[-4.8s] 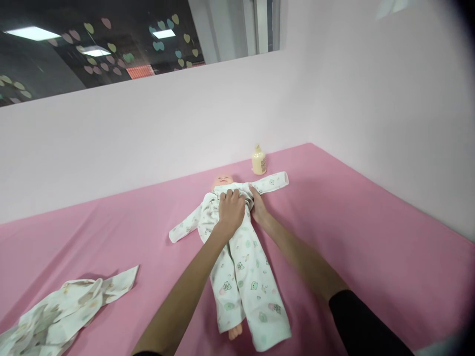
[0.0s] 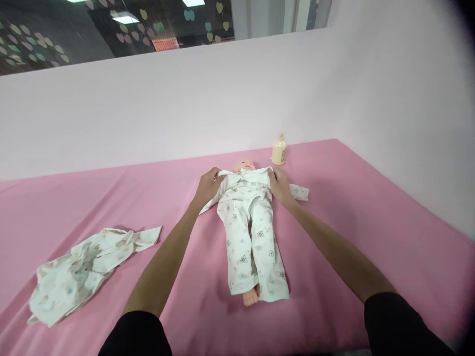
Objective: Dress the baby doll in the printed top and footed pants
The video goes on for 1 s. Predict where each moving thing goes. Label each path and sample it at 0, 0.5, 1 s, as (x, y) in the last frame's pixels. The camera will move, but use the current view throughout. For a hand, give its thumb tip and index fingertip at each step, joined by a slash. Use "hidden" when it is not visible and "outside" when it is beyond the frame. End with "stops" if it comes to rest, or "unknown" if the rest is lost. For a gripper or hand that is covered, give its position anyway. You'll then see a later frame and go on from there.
white printed long-sleeved top: (246, 178) (248, 189) (248, 189)
left hand: (223, 175)/(222, 179) (223, 207)/(226, 202) (221, 206)/(225, 191)
right hand: (270, 169)/(274, 179) (277, 200)/(276, 201) (273, 198)/(272, 203)

